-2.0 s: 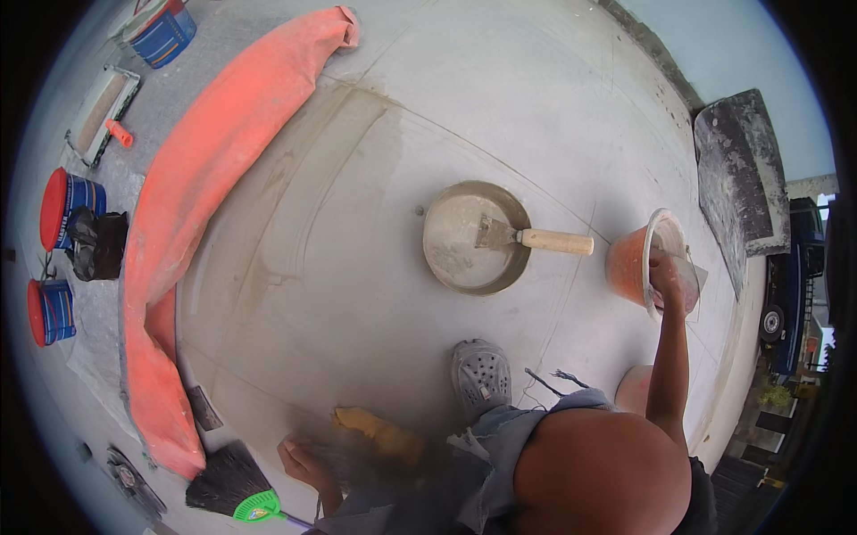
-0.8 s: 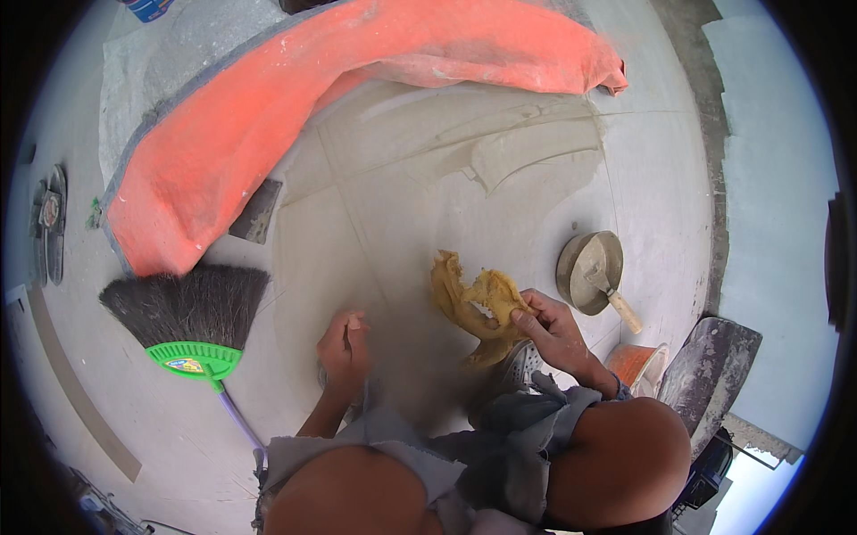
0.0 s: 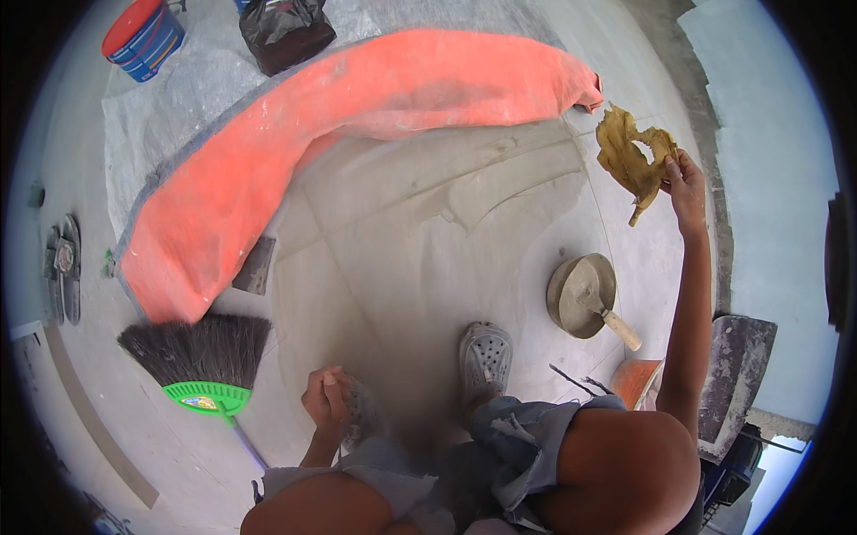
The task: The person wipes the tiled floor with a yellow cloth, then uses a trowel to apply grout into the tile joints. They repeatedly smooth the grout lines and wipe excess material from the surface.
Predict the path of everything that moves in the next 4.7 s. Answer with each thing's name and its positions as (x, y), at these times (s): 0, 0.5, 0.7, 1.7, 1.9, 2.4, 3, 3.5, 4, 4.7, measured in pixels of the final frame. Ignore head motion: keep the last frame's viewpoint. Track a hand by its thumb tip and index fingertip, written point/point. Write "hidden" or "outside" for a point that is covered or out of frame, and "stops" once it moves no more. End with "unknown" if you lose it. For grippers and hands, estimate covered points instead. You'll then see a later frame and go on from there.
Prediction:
yellow cloth: (633, 158) (542, 166) (545, 170) (542, 161) (541, 162) (549, 158) (409, 233) (387, 246) (511, 157) (501, 187)
left hand: (324, 373)/(336, 369) (318, 384)/(326, 372) (316, 387)/(322, 376) (316, 390)/(324, 373) (318, 390)/(318, 369) (318, 390)/(314, 366) (313, 389)/(313, 363) (301, 384)/(306, 360) (293, 384)/(298, 362) (293, 382)/(299, 359)
right hand: (667, 155)/(657, 149) (546, 169)/(568, 155) (534, 161)/(560, 156) (529, 161)/(541, 148) (531, 162)/(543, 146) (538, 151)/(547, 140) (395, 263)/(387, 229) (378, 270)/(363, 237) (518, 160)/(513, 135) (499, 207)/(497, 174)

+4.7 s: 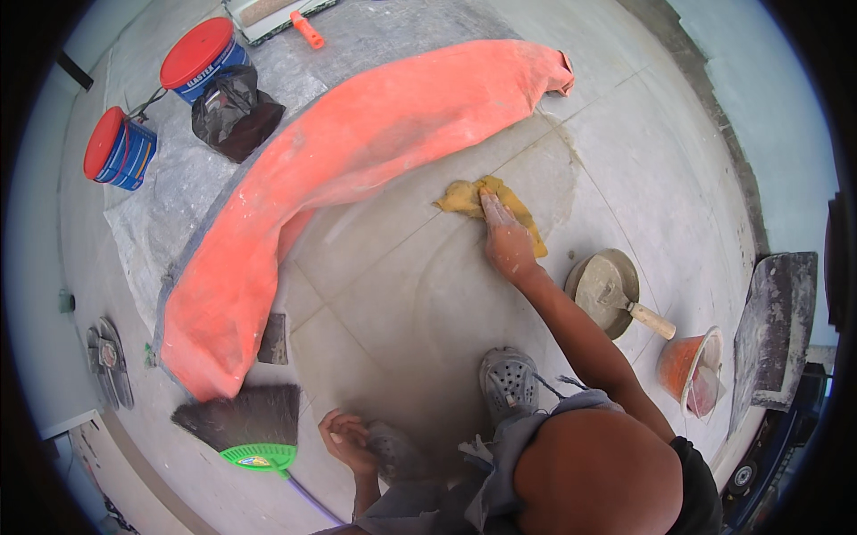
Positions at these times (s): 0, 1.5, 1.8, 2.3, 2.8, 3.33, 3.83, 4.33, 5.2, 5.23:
yellow cloth: (490, 206) (542, 174) (471, 287) (578, 152) (564, 144) (541, 156) (556, 166) (591, 143) (451, 188) (455, 185)
left hand: (328, 434)/(335, 411) (319, 425)/(327, 410) (311, 432)/(322, 415) (314, 426)/(325, 412) (314, 428)/(326, 414) (312, 432)/(322, 418) (315, 434)/(323, 418) (324, 430)/(329, 415) (316, 431)/(316, 422) (316, 432)/(317, 422)
right hand: (496, 225)/(485, 192) (540, 183)/(540, 154) (472, 316)/(455, 284) (570, 154)/(578, 136) (556, 151)/(553, 129) (547, 170)/(537, 140) (569, 177)/(558, 146) (584, 152)/(583, 128) (446, 217)/(423, 183) (461, 204)/(439, 170)

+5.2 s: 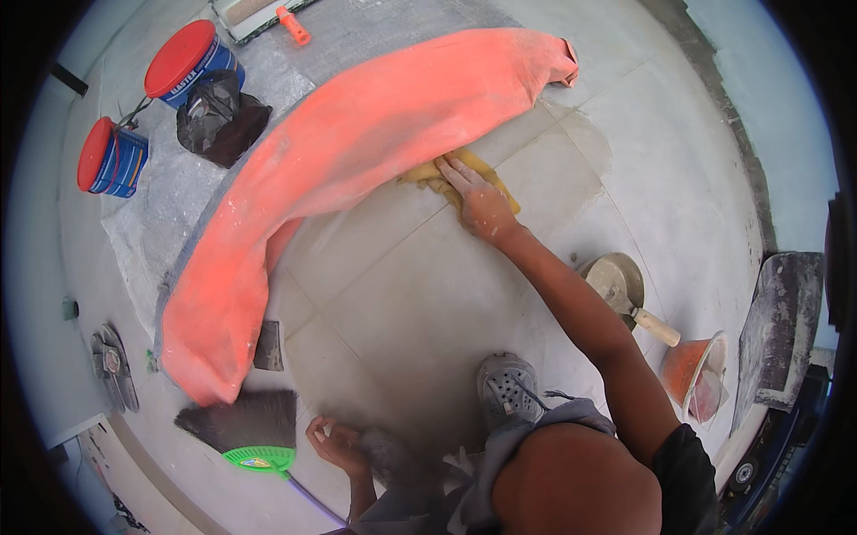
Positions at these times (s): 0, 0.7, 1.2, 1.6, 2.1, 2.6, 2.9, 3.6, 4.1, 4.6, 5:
yellow cloth: (459, 177) (558, 113) (340, 247) (408, 191) (461, 202) (510, 166) (581, 168) (463, 285) (453, 269) stops
green broom with purple handle: (260, 457) (260, 457) (260, 457) (260, 457) (260, 457) (260, 457) (260, 457) (260, 457) (272, 446) (236, 458) (202, 371)
left hand: (318, 427)/(319, 417) (318, 426)/(329, 407) (315, 424)/(324, 406) (315, 433)/(323, 414) (321, 427)/(331, 407) (315, 425)/(327, 406) (318, 427)/(330, 407) (328, 413)/(335, 404) (338, 493)/(325, 504) (327, 524)/(324, 525) (289, 494)/(278, 494)
right hand: (465, 196)/(442, 161) (548, 115)/(538, 95) (335, 278)/(309, 262) (425, 189)/(390, 168) (476, 243)/(456, 208) (530, 189)/(510, 157) (568, 185)/(574, 168) (475, 275)/(449, 252) (417, 375)/(391, 353) (390, 339)/(370, 324) (399, 353)/(380, 338)

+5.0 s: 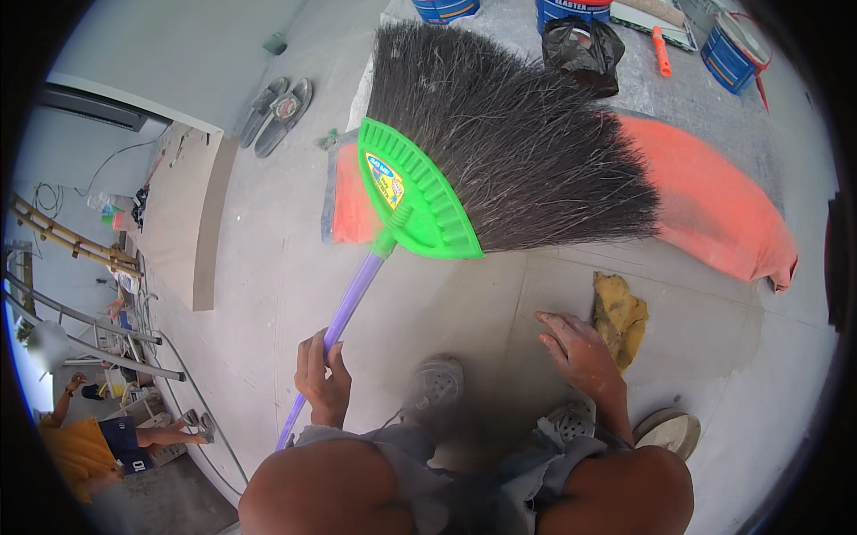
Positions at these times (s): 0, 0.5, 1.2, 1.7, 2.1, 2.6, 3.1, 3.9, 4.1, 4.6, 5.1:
green broom with purple handle: (412, 194) (633, 146) (625, 160) stops
orange and gray tarp: (676, 181) (676, 181) (545, 175) (535, 162) (693, 210) stops
black rectangular scraper: (461, 233) (461, 233) (461, 233) (461, 233) (462, 229) (457, 239) (546, 355) outside outside stops
wooden-handled putty knife: (663, 487) (663, 487) (663, 487) (663, 487) (663, 487) (663, 487) (663, 487) (663, 487) (663, 487) (663, 487) (650, 471)
left hand: (333, 340)/(326, 331) (492, 161)/(491, 146) (407, 237)/(402, 216) (415, 148)/(415, 146) (459, 228)/(440, 206) (463, 243)/(445, 234) (523, 358)/(523, 349) (500, 374)/(515, 366) (533, 391)/(548, 389) (543, 430)/(550, 439) (497, 420)/(504, 420)
right hand: (547, 338)/(544, 315) (583, 348)/(581, 326) (562, 359)/(562, 341) (549, 354)/(549, 338) (536, 362)/(535, 343) (534, 363)/(534, 344) (545, 373)/(547, 355) outside outside outside (629, 484)/(642, 484)

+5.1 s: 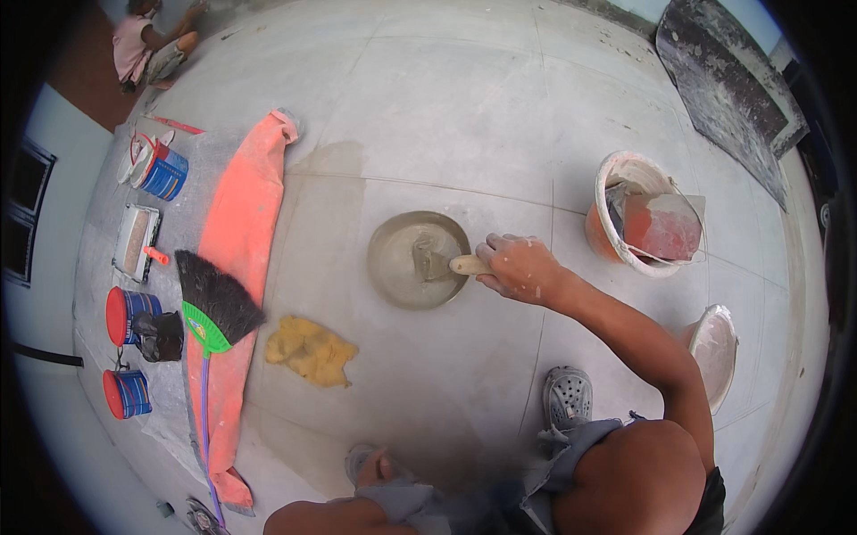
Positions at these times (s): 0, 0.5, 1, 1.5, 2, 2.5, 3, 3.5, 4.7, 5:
wooden-handled putty knife: (458, 265) (600, 229) (658, 211) (659, 216) (666, 223) (712, 234) (481, 299) (483, 387) (376, 419) (392, 415)
left hand: (402, 445)/(407, 437) (415, 413)/(418, 405) (422, 414)/(426, 407) (421, 420)/(425, 413) (421, 423)/(425, 417) (426, 424)/(431, 418) outside/(471, 526) outside outside outside
right hand: (486, 281)/(490, 258) (615, 276)/(624, 234) (661, 222)/(659, 222) (662, 226)/(659, 213) (675, 239)/(672, 213) (702, 274)/(708, 264) (489, 322)/(465, 311) (487, 386)/(484, 373) (397, 427)/(379, 410) (407, 423)/(390, 406)

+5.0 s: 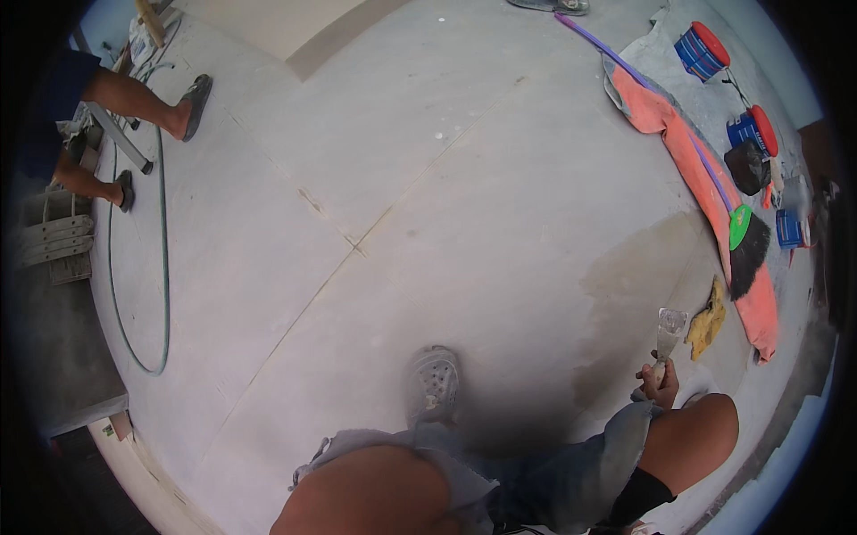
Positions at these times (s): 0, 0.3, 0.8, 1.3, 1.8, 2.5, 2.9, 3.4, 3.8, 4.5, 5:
wooden-handled putty knife: (662, 361) (655, 378) (684, 414) (583, 292) (497, 200) (495, 125) (490, 97) (497, 111) (476, 121) (477, 112) (482, 108)
left hand: (377, 464)/(400, 479) (343, 457)/(368, 476) (328, 469)/(331, 477) (442, 432)/(447, 441) (419, 362)/(429, 373) (314, 340)/(336, 347) (431, 197)/(435, 218) (486, 129)/(493, 148) (454, 155)/(452, 160) (446, 122)/(462, 137) (457, 114)/(471, 130)
right hand: (647, 365)/(654, 352) (640, 380)/(647, 371) (666, 415)/(674, 404) (557, 305)/(566, 285) (499, 192)/(484, 196) (483, 126)/(497, 114) (497, 92)/(509, 86) (489, 102)/(499, 92) (465, 119)/(485, 117) (467, 105)/(485, 110) (474, 99)/(492, 105)

